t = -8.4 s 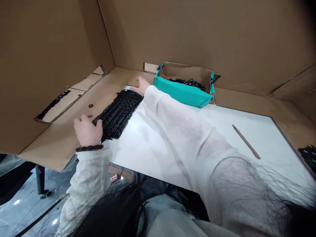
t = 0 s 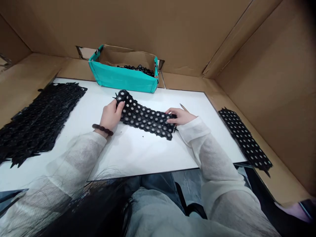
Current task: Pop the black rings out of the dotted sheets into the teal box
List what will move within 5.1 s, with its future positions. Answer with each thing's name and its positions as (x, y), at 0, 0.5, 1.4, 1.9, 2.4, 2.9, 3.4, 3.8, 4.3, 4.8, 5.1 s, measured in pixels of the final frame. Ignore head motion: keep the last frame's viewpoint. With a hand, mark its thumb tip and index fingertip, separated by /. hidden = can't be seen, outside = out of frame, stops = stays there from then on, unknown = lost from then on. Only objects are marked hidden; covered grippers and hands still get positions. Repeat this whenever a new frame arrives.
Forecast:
black dotted ring sheet: (147, 119) (151, 120) (161, 122) (164, 123) (167, 121) stops
brown-wrapped blade tool: (186, 110) (187, 108) (197, 96) (183, 107) (158, 115) (158, 113) (160, 121) (159, 122) (156, 125) (157, 126) (156, 127)
left hand: (123, 102)/(120, 109) (123, 109)/(124, 104) (132, 118)/(134, 105) (140, 122)/(142, 105) (133, 120)/(131, 123) (136, 124)/(128, 127) (135, 122)/(130, 125) (136, 120)/(131, 124) (137, 123)/(133, 125) (135, 119)/(134, 119) (135, 119)/(135, 117)
right hand: (166, 123)/(165, 116) (181, 108)/(184, 106) (197, 99)/(198, 94) (179, 98)/(176, 102) (147, 113)/(149, 114) (146, 117)/(150, 117) (148, 122)/(151, 121) (145, 122)/(149, 122) (144, 122)/(144, 119) (142, 120)/(147, 126) (141, 122)/(145, 127)

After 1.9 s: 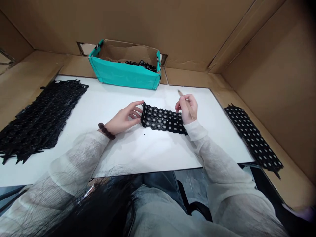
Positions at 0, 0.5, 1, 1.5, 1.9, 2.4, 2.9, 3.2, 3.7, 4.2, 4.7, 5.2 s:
brown-wrapped blade tool: (186, 103) (160, 112) (160, 110) (162, 119) (161, 120) (158, 122) (159, 124) (158, 125) (159, 124) (166, 114) (155, 105) (151, 103)
left hand: (141, 120)/(144, 101) (134, 118)/(133, 121) (137, 122)/(129, 124) (137, 119)/(132, 123) (137, 118)/(133, 122) (138, 120)/(134, 122) (136, 116)/(136, 116) (136, 116)/(136, 114) (135, 118)/(137, 116) (136, 119)/(135, 117) (135, 112)/(138, 111) (140, 112)/(145, 107)
right hand: (183, 95)/(179, 99) (148, 110)/(150, 111) (148, 114)/(151, 114) (149, 119)/(153, 119) (147, 120)/(151, 119) (145, 119)/(146, 117) (144, 117)/(149, 124) (143, 119)/(146, 124) (144, 120)/(148, 127) (152, 109)/(151, 118) (141, 108)/(140, 111) (139, 109)/(138, 115)

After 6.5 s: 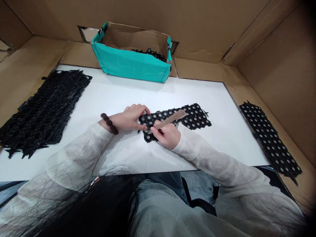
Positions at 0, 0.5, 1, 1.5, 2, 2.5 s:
black dotted ring sheet: (175, 120) (175, 121) (168, 119) stops
brown-wrapped blade tool: (167, 121) (173, 119) (170, 112) (174, 128) (175, 131) (182, 142)
left hand: (148, 128)/(149, 116) (148, 129)/(149, 116) (148, 133)/(144, 120) (150, 134)/(157, 123) (150, 137)/(157, 122) (150, 138)/(157, 123)
right hand: (152, 128)/(157, 134) (156, 129)/(160, 135) (153, 125)/(158, 124) (155, 137)/(161, 134) (157, 140)/(162, 137) (159, 145)/(161, 144)

